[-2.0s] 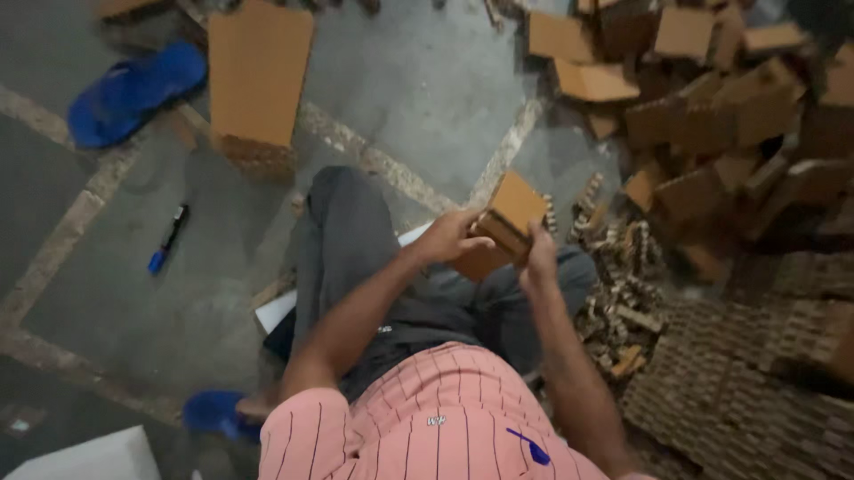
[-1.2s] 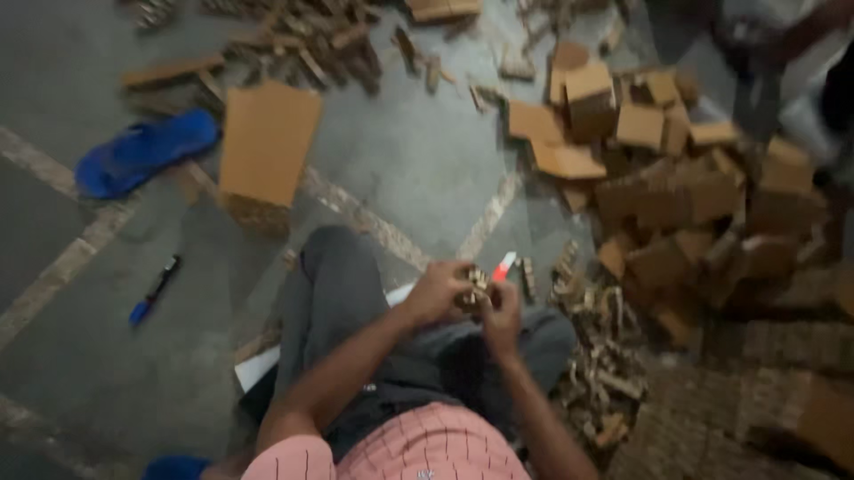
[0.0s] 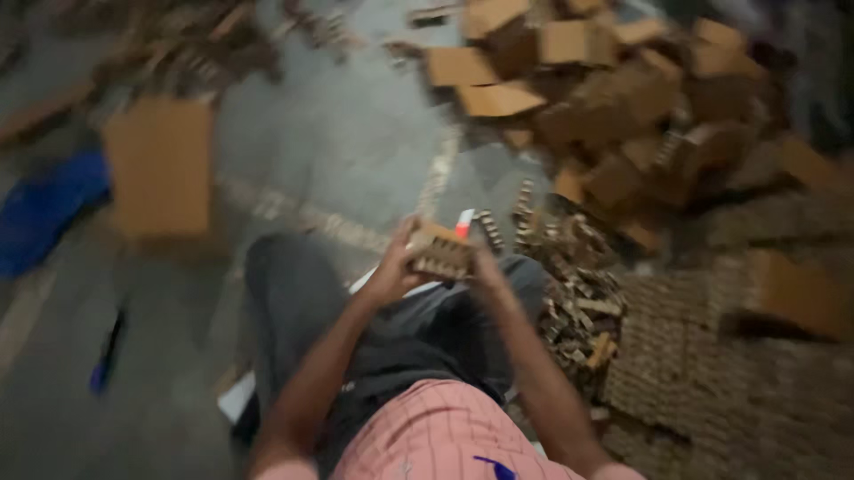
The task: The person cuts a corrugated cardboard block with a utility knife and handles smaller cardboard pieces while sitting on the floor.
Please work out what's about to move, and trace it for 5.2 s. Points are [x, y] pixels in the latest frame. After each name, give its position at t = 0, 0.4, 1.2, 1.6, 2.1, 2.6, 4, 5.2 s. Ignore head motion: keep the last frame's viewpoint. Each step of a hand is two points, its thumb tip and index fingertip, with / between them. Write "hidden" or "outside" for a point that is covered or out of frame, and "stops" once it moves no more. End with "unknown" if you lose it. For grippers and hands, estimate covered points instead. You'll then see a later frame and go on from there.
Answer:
orange utility knife: [463, 228] [463, 228] [449, 236] [447, 233] [403, 219] [370, 188] [379, 218] hidden
honeycomb cardboard piece: [439, 252] [516, 185] hidden hidden hidden hidden hidden hidden
honeycomb cardboard piece: [160, 167] [160, 167] [165, 141] [362, 156] [389, 197] [388, 193] [388, 186] [439, 243]
left hand: [424, 257]/[422, 226] [416, 245]/[407, 224] [224, 173]/[133, 151] [358, 202]/[332, 147] [383, 223]/[374, 182] [382, 210]/[376, 178] [381, 216]/[373, 178] [417, 271]/[405, 246]
right hand: [476, 243]/[458, 247] [540, 192]/[545, 182] [441, 253]/[462, 227] [450, 237]/[458, 212] [424, 239]/[425, 205] [401, 215]/[395, 187] [422, 240]/[409, 213] [448, 235]/[454, 223]

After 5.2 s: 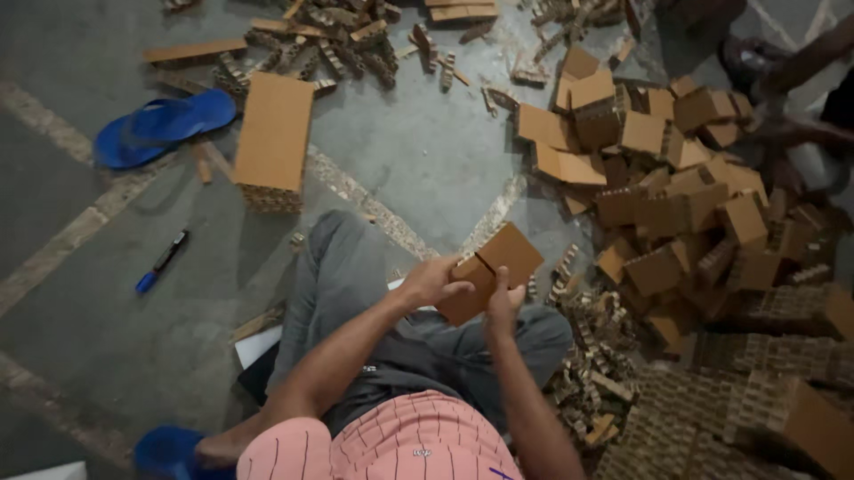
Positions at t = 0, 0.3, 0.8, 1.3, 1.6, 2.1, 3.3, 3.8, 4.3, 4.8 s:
orange utility knife: hidden hidden [466, 287] [466, 287] [466, 287] [466, 287] [477, 280] [507, 268] [464, 214] [455, 201]
honeycomb cardboard piece: [488, 273] [485, 278] [483, 291] [474, 285] [479, 279] [474, 270] hidden [722, 330] stops
honeycomb cardboard piece: [274, 131] [274, 131] [274, 131] [274, 131] [274, 131] [274, 131] [294, 118] [453, 225] [449, 220] [448, 213]
left hand: [471, 288]/[465, 263] [472, 295]/[469, 266] [458, 307]/[469, 289] [471, 301]/[483, 277] [478, 304]/[479, 284] [473, 290]/[478, 259] [321, 159]/[261, 122] [425, 248]/[444, 209] [436, 250]/[442, 214] [436, 244]/[444, 207]
right hand: [505, 268]/[510, 261] [510, 271]/[508, 264] [500, 273]/[493, 266] [484, 275]/[483, 273] [511, 265]/[506, 266] [546, 305]/[552, 300] [454, 286]/[482, 270] [486, 285]/[495, 275] [459, 257]/[468, 227] [460, 248]/[466, 218]

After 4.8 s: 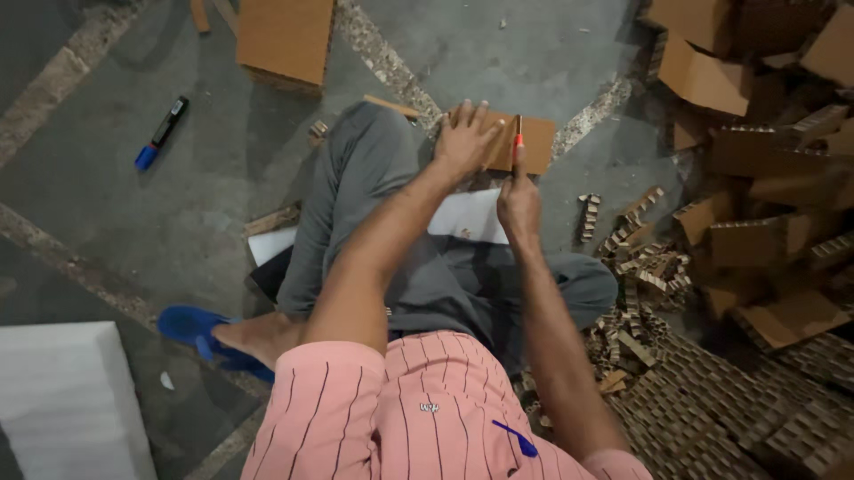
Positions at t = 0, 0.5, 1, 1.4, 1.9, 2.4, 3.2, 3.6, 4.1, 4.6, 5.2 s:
orange utility knife: [518, 145] [514, 144] [509, 182] [532, 216] [543, 213] [555, 210] [555, 210] [555, 210] [555, 210] [555, 210] [541, 202]
honeycomb cardboard piece: [503, 141] [501, 142] [507, 136] [497, 145] [535, 197] [546, 217] [518, 229] [530, 203] [546, 217] hidden hidden
honeycomb cardboard piece: [284, 35] [284, 35] [284, 35] [284, 35] [284, 35] [284, 35] [284, 35] [284, 35] [284, 35] [284, 35] outside
left hand: [480, 166]/[499, 122] [488, 156]/[502, 118] [484, 163]/[503, 116] [485, 142]/[494, 109] [514, 217]/[515, 186] [509, 236]/[527, 208] [513, 251]/[521, 227] [518, 233]/[531, 201] [515, 243]/[531, 217] [509, 202]/[511, 172] [336, 24]/outside
right hand: [508, 180]/[523, 145] [510, 176]/[522, 142] [509, 207]/[514, 174] [516, 217]/[539, 196] [548, 190]/[545, 179] [584, 218]/[575, 199] [534, 222]/[536, 218] [653, 264]/[666, 269] [564, 227]/[552, 217] [844, 276]/outside [517, 217]/[547, 192]

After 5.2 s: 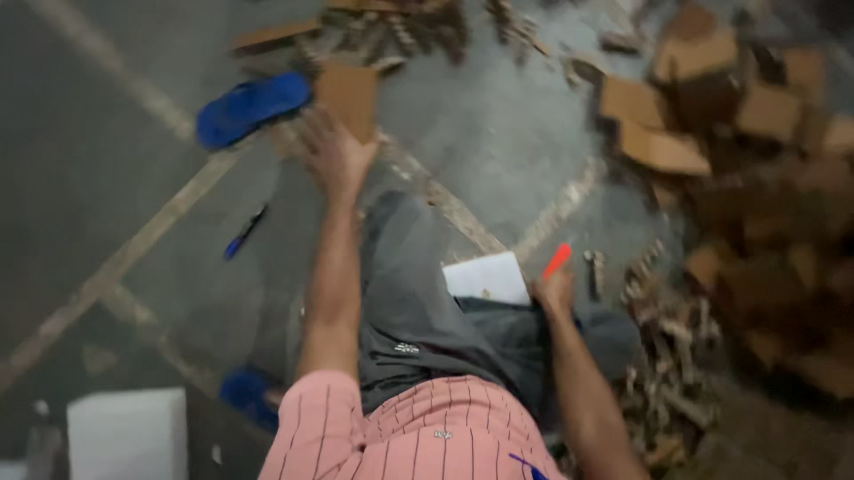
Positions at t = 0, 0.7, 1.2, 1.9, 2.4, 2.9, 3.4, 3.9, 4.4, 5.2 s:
orange utility knife: [555, 264] [566, 264] [543, 245] [499, 187] [491, 174] [476, 186] [525, 268] hidden hidden [472, 277]
honeycomb cardboard piece: [346, 107] [546, 207] [506, 213] [508, 210] [508, 209] [511, 203] [505, 214] [535, 259] [533, 267] [533, 279]
left hand: [378, 136]/[322, 104] [510, 205]/[520, 201] [491, 224]/[498, 189] [496, 215]/[502, 191] [495, 221]/[504, 190] [495, 225]/[505, 185] [488, 227]/[496, 186] [524, 271]/[521, 246] [528, 266]/[525, 246] [525, 298]/[529, 279]
right hand: [537, 283]/[563, 259] [555, 279]/[577, 261] [542, 271]/[558, 250] [513, 236]/[522, 205] [516, 230]/[523, 201] [517, 243]/[519, 212] [533, 271]/[555, 248] [551, 254]/[552, 245] [575, 266]/[563, 250] [564, 265]/[565, 256]

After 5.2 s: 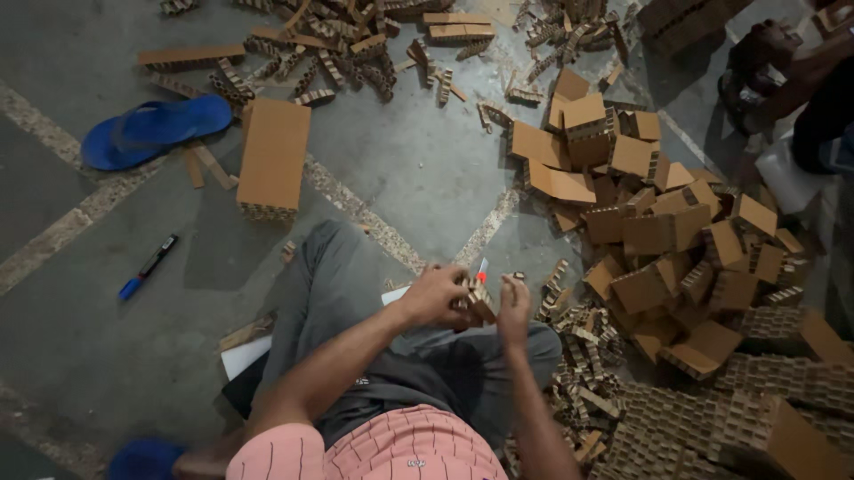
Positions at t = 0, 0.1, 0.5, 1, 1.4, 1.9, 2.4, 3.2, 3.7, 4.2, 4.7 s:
orange utility knife: [480, 277] [480, 277] [480, 277] [480, 277] [480, 277] [480, 277] [480, 277] [480, 277] [505, 276] [504, 267] [452, 230]
honeycomb cardboard piece: [472, 301] [466, 294] [459, 304] [460, 299] [463, 282] [469, 279] [491, 273] [743, 189] stops
honeycomb cardboard piece: [274, 152] [274, 152] [274, 152] [274, 152] [274, 152] [274, 152] [274, 152] [274, 152] [281, 145] [449, 224] [429, 224]
left hand: [468, 320]/[468, 302] [467, 306]/[469, 287] [459, 316]/[472, 295] [467, 308]/[475, 289] [467, 300]/[468, 277] [457, 294]/[463, 271] [463, 295]/[468, 273] [413, 221]/[401, 197] [318, 176]/[265, 139] [432, 259]/[432, 209] [417, 256]/[420, 216]
right hand: [496, 286]/[496, 278] [475, 296]/[480, 285] [476, 292]/[471, 289] [479, 283]/[472, 287] [563, 287]/[555, 294] [525, 293]/[507, 293] [505, 285]/[501, 277] [591, 280]/[605, 274] [455, 292]/[480, 274] [479, 293]/[498, 282] [451, 281]/[461, 256]

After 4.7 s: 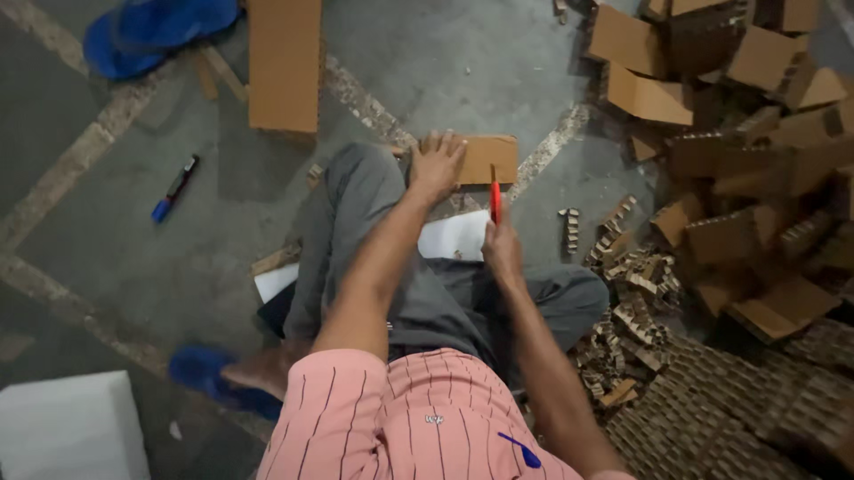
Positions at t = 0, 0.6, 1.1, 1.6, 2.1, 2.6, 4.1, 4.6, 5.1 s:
orange utility knife: [495, 203] [478, 156] [476, 154] [479, 190] [502, 225] [490, 255] stops
honeycomb cardboard piece: [472, 160] [477, 160] [475, 161] [475, 157] [460, 159] [506, 206] [495, 237] [511, 199] [507, 219]
left hand: [456, 188]/[464, 143] [460, 177]/[470, 141] [458, 175]/[471, 141] [454, 169]/[468, 138] [446, 188]/[445, 139] [492, 230]/[491, 203] [495, 253]/[509, 236] [498, 237]/[502, 214] [489, 240]/[500, 214]
right hand: [491, 221]/[506, 194] [483, 191]/[490, 157] [481, 183]/[486, 148] [485, 213]/[485, 180] [488, 235]/[510, 211] [532, 202]/[526, 192] [513, 227]/[510, 226] [621, 248]/[628, 252] [536, 228]/[531, 219]

